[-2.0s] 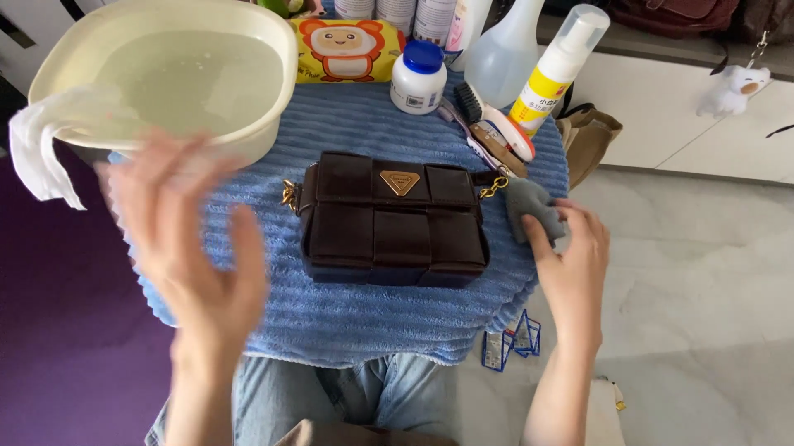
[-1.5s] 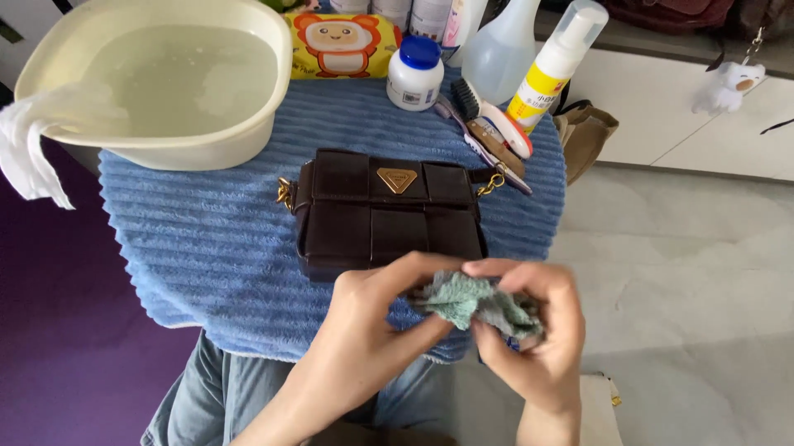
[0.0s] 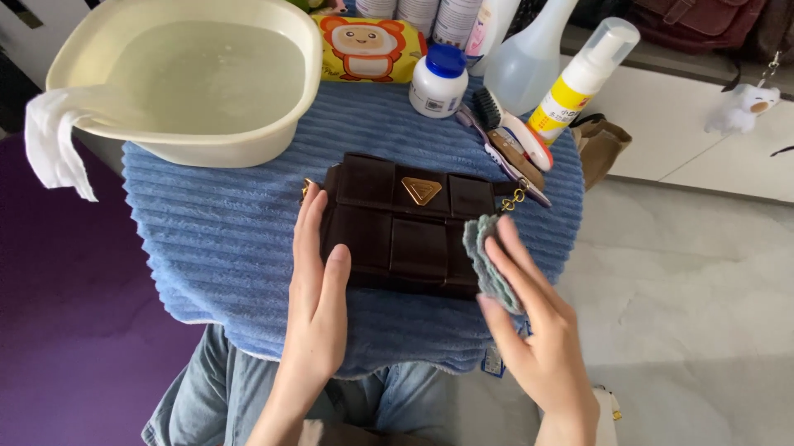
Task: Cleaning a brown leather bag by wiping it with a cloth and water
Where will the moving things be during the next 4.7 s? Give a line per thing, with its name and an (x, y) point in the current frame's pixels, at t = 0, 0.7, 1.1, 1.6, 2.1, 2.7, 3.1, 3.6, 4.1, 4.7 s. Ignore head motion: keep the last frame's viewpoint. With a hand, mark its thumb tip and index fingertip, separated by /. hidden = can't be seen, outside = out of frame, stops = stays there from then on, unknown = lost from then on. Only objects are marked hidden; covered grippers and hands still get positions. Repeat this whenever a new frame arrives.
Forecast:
grey-green wiping cloth: (491, 263) (410, 235) (407, 354) (404, 228) (431, 317) (407, 228) (421, 273) (385, 239) (359, 284) (470, 246)
left hand: (337, 250)/(320, 196) (339, 254)/(317, 200) (294, 260)/(318, 197) (290, 274)/(315, 202) (266, 273)/(319, 199) (285, 278)/(322, 202) (266, 277)/(324, 201) (265, 280)/(318, 206) (239, 259)/(323, 206) (251, 260)/(321, 206)
right hand: (486, 298)/(488, 244) (419, 268)/(390, 231) (441, 332)/(400, 316) (374, 278)/(358, 240) (482, 320)/(463, 289) (368, 261)/(364, 228) (491, 292)/(459, 261) (371, 266)/(361, 233) (371, 334)/(349, 318) (484, 268)/(483, 244)

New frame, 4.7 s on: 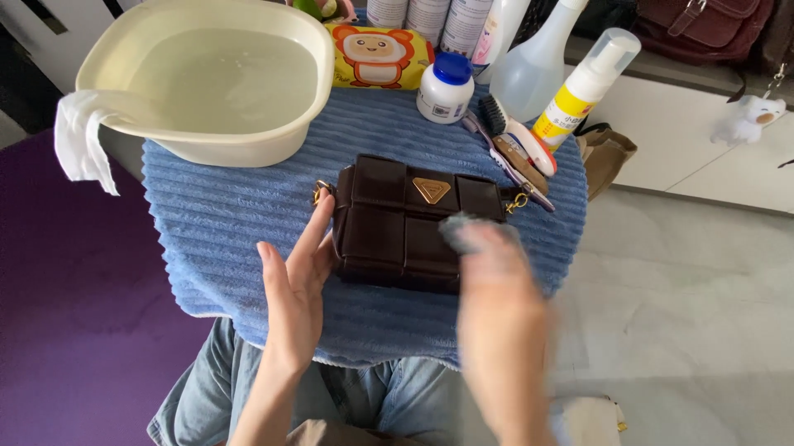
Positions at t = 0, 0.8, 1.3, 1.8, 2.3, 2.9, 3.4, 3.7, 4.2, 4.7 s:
brown leather bag: (422, 224) (419, 221) (424, 228) (424, 227) (429, 228) (430, 227) (422, 222) (427, 226) (420, 226) (430, 205)
grey-green wiping cloth: (471, 238) (440, 254) (355, 238) (487, 257) (346, 233) (499, 251) (390, 218) (347, 234) (529, 282) (525, 253)
left hand: (263, 246)/(329, 200) (288, 237)/(327, 196) (281, 243)/(334, 204) (318, 244)/(332, 204) (251, 246)/(334, 205) (270, 255)/(338, 207) (269, 257)/(331, 204) (246, 254)/(326, 208) (322, 222)/(298, 179) (362, 232)/(340, 147)
right hand: (485, 261)/(484, 238) (419, 302)/(400, 283) (312, 319)/(301, 264) (475, 287)/(462, 266) (319, 274)/(295, 255) (480, 284)/(474, 262) (374, 259)/(344, 238) (329, 283)/(299, 267) (541, 294)/(534, 270) (516, 262)/(524, 226)

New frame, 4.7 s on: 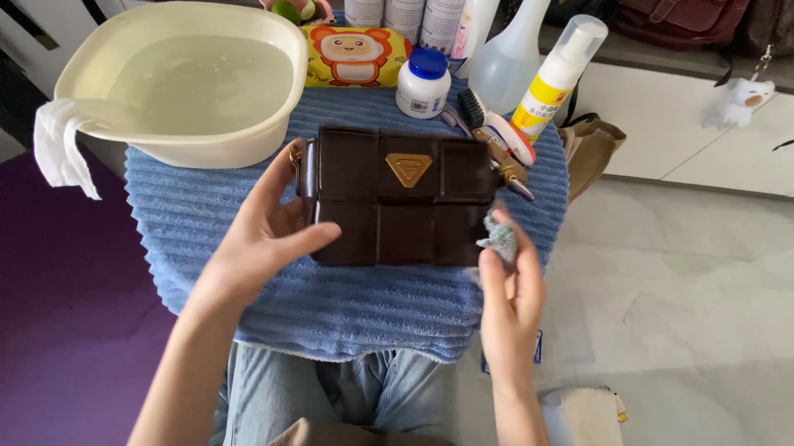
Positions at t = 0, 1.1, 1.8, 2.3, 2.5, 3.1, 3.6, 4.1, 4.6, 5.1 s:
brown leather bag: (402, 197) (403, 195) (405, 204) (403, 214) (410, 218) (414, 207) (412, 203) (408, 205) (412, 203) (410, 213)
grey-green wiping cloth: (499, 242) (374, 166) (310, 179) (456, 169) (494, 178) (349, 185) (415, 236) (392, 196) (263, 239) (437, 185)
left hand: (334, 226)/(311, 143) (355, 256)/(302, 164) (359, 260)/(308, 168) (360, 263)/(329, 182) (362, 265)/(338, 189) (348, 263)/(325, 192) (356, 261)/(336, 182) (358, 267)/(338, 185) (352, 261)/(339, 190) (359, 268)/(340, 191)
right hand: (490, 251)/(497, 215) (337, 218)/(308, 181) (300, 194)/(286, 155) (473, 134)/(453, 160) (516, 154)/(493, 148) (293, 252)/(261, 201) (426, 266)/(380, 277) (408, 187)/(379, 183) (254, 262)/(229, 265) (436, 176)/(436, 153)

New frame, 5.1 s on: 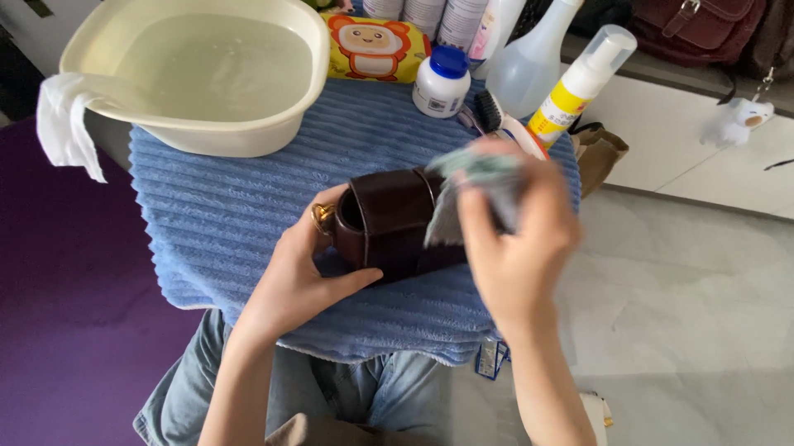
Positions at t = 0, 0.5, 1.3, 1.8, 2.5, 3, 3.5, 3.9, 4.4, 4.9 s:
grey-green wiping cloth: (474, 192) (378, 343) (430, 266) (480, 241) (511, 229) (440, 241) (420, 292) (428, 259) (455, 200) (404, 287)
right hand: (473, 182)/(477, 160) (391, 320)/(351, 322) (422, 262)/(433, 243) (472, 234)/(487, 235) (507, 214)/(507, 222) (430, 234)/(432, 221) (446, 283)/(414, 276) (442, 237)/(418, 245) (470, 202)/(448, 176) (412, 290)/(385, 304)

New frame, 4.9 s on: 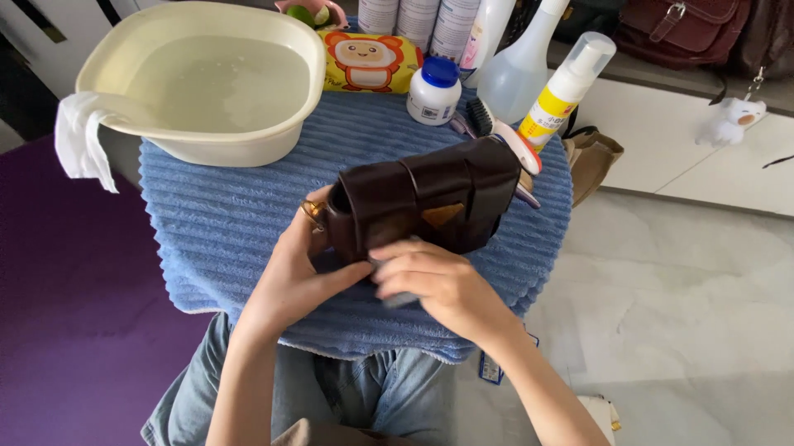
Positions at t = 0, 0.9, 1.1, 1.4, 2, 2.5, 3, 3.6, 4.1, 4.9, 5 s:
brown leather bag: (423, 202) (426, 214) (426, 214) (427, 212) (423, 211) (424, 224) (419, 229) (430, 211) (417, 229) (412, 220) (413, 219)
grey-green wiping cloth: (397, 282) (474, 186) (472, 200) (463, 216) (438, 291) (448, 217) (423, 157) (359, 198) (468, 165) (469, 162) (501, 158)
right hand: (405, 285)/(379, 298) (453, 210)/(479, 137) (450, 227)/(495, 158) (477, 249)/(493, 187) (461, 309)/(432, 268) (445, 246)/(464, 194) (439, 143)/(442, 203) (315, 252)/(297, 213) (492, 168)/(479, 158) (493, 172)/(479, 155) (530, 169)/(515, 165)

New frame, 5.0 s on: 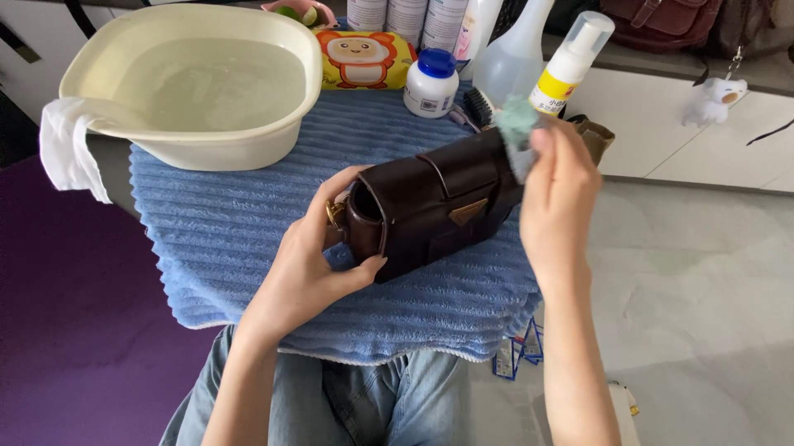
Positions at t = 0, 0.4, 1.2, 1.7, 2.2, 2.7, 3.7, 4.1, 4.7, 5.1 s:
brown leather bag: (435, 202) (438, 200) (439, 199) (443, 198) (445, 191) (438, 211) (446, 192) (439, 213) (442, 198) (418, 181)
grey-green wiping cloth: (519, 134) (448, 208) (431, 235) (391, 189) (381, 248) (412, 178) (409, 209) (484, 149) (444, 217) (426, 229)
left hand: (381, 256)/(367, 171) (378, 258)/(365, 174) (376, 260)/(368, 176) (376, 261)/(363, 177) (370, 251)/(365, 172) (379, 262)/(366, 177) (367, 268)/(356, 170) (379, 262)/(367, 175) (376, 265)/(366, 174) (376, 246)/(336, 158)
right hand: (551, 142)/(534, 139) (447, 216)/(430, 190) (417, 206)/(412, 219) (411, 224)/(401, 166) (359, 331)/(325, 328) (436, 142)/(417, 154) (381, 251)/(347, 245) (518, 171)/(498, 114) (474, 249)/(428, 239) (451, 255)/(424, 248)

